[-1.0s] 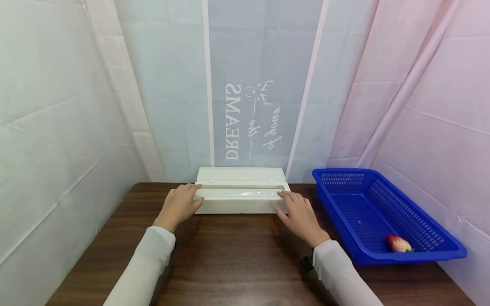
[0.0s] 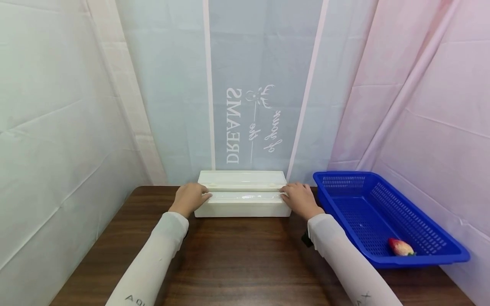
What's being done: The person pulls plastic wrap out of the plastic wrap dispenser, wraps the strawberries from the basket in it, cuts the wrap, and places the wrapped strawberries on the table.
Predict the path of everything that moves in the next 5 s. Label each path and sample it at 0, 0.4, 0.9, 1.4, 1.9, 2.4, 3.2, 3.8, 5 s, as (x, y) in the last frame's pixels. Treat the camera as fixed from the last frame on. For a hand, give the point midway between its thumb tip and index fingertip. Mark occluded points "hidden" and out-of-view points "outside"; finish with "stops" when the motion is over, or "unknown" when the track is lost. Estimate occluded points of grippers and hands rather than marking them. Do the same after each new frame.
left hand: (213, 196) (212, 197) (211, 198) (211, 198) (210, 198) (209, 198) (208, 194) (212, 195) (210, 186)

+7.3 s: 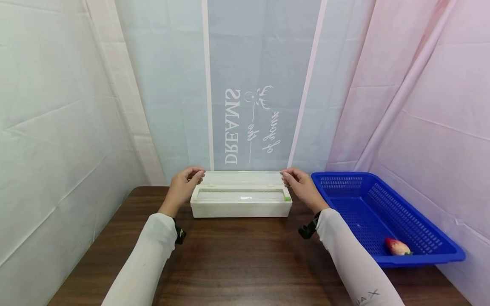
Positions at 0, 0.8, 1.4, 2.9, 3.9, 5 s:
clear plastic wrap: (243, 184) (243, 182) (244, 180) (244, 175) (243, 173) (245, 169)
left hand: (206, 173) (204, 169) (203, 165) (200, 157) (197, 151) (195, 144)
right hand: (287, 175) (289, 171) (292, 169) (296, 159) (300, 153) (304, 146)

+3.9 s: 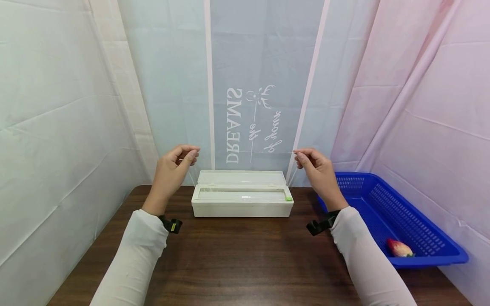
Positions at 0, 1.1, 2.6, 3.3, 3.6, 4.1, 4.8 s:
clear plastic wrap: (245, 173) (246, 170) (247, 164) (248, 162) (247, 161) (248, 162) (248, 166)
left hand: (199, 151) (197, 144) (192, 133) (192, 128) (190, 127) (190, 128) (189, 140)
right hand: (302, 153) (306, 146) (311, 137) (315, 135) (317, 134) (319, 135) (322, 143)

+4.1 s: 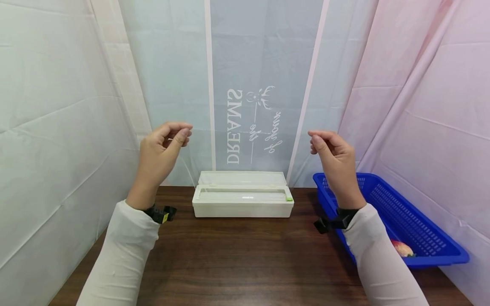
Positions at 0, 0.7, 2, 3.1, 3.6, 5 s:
clear plastic wrap: (248, 162) (248, 167) (249, 182) (244, 212) (245, 224) (245, 248)
left hand: (190, 129) (190, 141) (192, 165) (197, 200) (203, 222) (202, 256)
right hand: (318, 135) (322, 143) (323, 169) (305, 205) (301, 222) (300, 259)

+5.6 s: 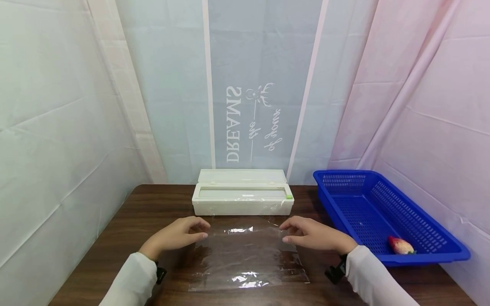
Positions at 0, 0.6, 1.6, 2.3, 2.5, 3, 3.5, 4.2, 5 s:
left hand: (210, 234) (218, 226) (214, 223) (214, 216) (214, 215) (216, 215) (220, 217) (222, 223) (233, 231)
right hand: (286, 237) (277, 229) (282, 223) (289, 221) (290, 217) (299, 205) (325, 186) (356, 189) (374, 211)

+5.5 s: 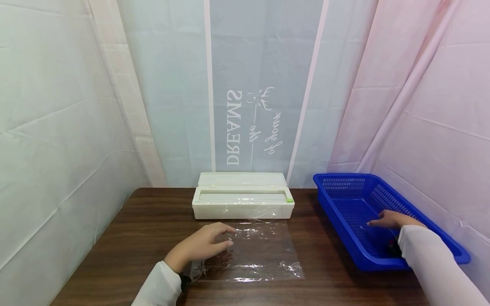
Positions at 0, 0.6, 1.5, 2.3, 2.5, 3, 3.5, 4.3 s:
red and white strawberry: hidden hidden hidden hidden hidden (367, 212) (362, 197) (345, 188)
left hand: (237, 239) (241, 245) (241, 247) (239, 246) (238, 245) (234, 240) (230, 238) (224, 234)
right hand: (382, 224) (385, 235) (397, 246) unknown

